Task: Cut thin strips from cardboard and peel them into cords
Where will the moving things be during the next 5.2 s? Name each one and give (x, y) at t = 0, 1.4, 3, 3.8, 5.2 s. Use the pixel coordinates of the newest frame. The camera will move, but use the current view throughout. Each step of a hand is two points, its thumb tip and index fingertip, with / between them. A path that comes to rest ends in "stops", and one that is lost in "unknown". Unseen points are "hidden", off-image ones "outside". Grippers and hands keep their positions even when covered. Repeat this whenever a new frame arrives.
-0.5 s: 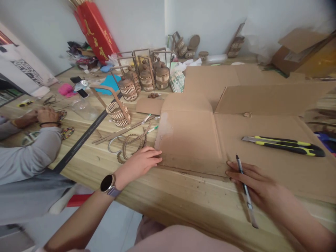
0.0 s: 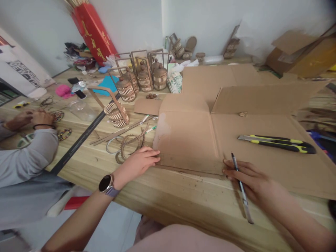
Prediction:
black and clear pen: (242, 187) (242, 189) (241, 188) (240, 184) (174, 175)
left hand: (154, 162)/(161, 161) (156, 158)/(156, 163) (161, 164)/(169, 162) (160, 155)/(187, 165) (161, 157)/(187, 166)
right hand: (234, 176)/(222, 173) (236, 179)/(222, 173) (235, 177)/(221, 173) (219, 174)/(210, 167) (158, 166)/(157, 168)

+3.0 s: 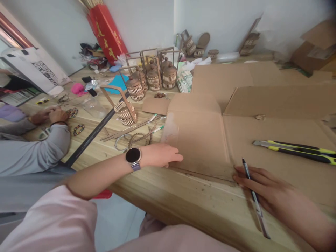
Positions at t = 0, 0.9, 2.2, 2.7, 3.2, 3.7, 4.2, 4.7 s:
black and clear pen: (255, 197) (243, 192) (174, 175) (207, 180) (242, 188) (244, 193) (297, 205) (274, 193)
left hand: (167, 164)/(175, 163) (167, 156)/(194, 168) (168, 157)/(194, 169) (167, 157)/(195, 168) (169, 156)/(198, 168) (170, 156)/(205, 171) stops
right hand: (248, 185)/(232, 179) (230, 180)/(220, 172) (164, 167)/(163, 169) (195, 174)/(197, 179) (229, 183)/(232, 188) (217, 180)/(217, 186) (259, 189)/(263, 200) (255, 187)/(260, 197)

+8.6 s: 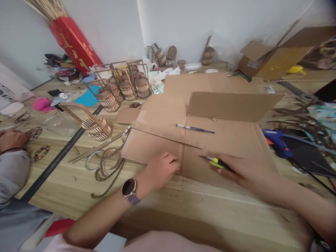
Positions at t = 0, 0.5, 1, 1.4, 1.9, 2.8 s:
yellow and black utility knife: hidden (202, 175) (199, 175) (194, 173) (195, 174) hidden
left hand: (175, 166)/(178, 166) (195, 161)/(196, 145) unknown

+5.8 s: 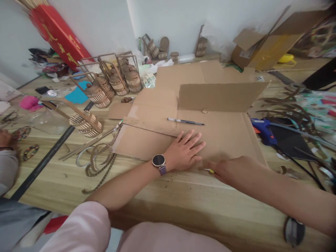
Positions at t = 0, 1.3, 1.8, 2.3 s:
left hand: (201, 159)/(204, 143) (201, 159)/(204, 144) (201, 158)/(204, 144) (220, 158)/(222, 143)

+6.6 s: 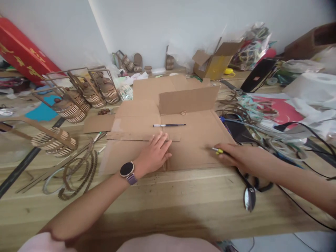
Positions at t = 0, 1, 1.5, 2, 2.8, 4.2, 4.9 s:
yellow and black utility knife: (225, 153) (193, 165) (208, 165) (237, 164) (264, 159) (208, 160) (212, 160)
left hand: (171, 153)/(171, 142) (173, 161)/(173, 147) (173, 161)/(173, 147) (172, 161)/(173, 147) (173, 161)/(174, 146) (180, 159)/(183, 145) (181, 162)/(184, 146)
right hand: (219, 153)/(213, 150) (193, 162)/(187, 163) (209, 162)/(199, 162) (237, 159)/(228, 159) (243, 147)/(244, 151) (187, 165)/(184, 165) (198, 163)/(185, 165)

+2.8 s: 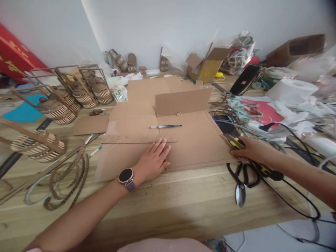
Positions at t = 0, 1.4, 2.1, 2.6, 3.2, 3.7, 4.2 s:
yellow and black utility knife: (251, 157) (202, 160) (206, 160) (216, 161) (204, 159) (226, 158) (178, 166)
left hand: (168, 162)/(169, 147) (175, 159)/(178, 146) (176, 163)/(179, 147) (176, 162)/(179, 146) (176, 160)/(179, 146) (176, 161)/(179, 146) (164, 154)/(169, 143)
right hand: (233, 146)/(234, 150) (182, 166)/(179, 166) (192, 164)/(180, 165) (193, 163)/(192, 164) (184, 165)/(178, 164) (202, 162)/(198, 163) (172, 167)/(173, 169)

